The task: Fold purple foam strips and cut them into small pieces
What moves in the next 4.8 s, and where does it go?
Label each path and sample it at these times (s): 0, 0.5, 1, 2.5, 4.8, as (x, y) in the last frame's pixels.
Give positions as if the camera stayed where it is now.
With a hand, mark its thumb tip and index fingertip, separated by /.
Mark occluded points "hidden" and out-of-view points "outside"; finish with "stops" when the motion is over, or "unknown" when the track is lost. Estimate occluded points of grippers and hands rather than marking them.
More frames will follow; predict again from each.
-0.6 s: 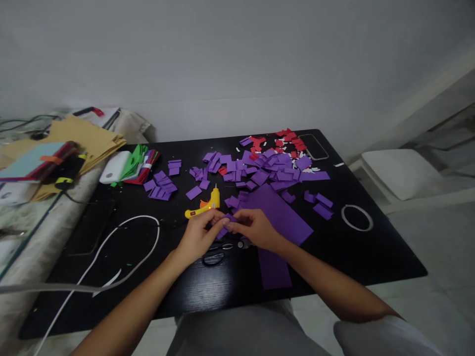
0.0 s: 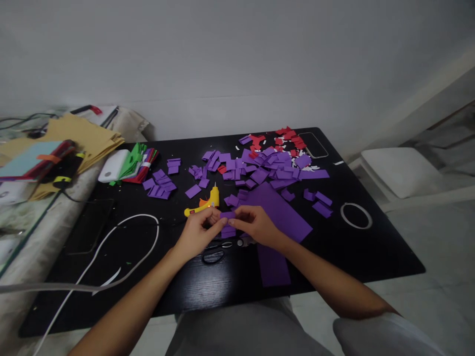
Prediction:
small folded purple foam strip: (228, 223) (227, 222) (229, 224) (229, 210) (234, 203)
right hand: (227, 222)/(234, 224) (228, 220)/(235, 226) (229, 217)/(231, 219) (229, 219)/(232, 212) (234, 207)/(239, 210)

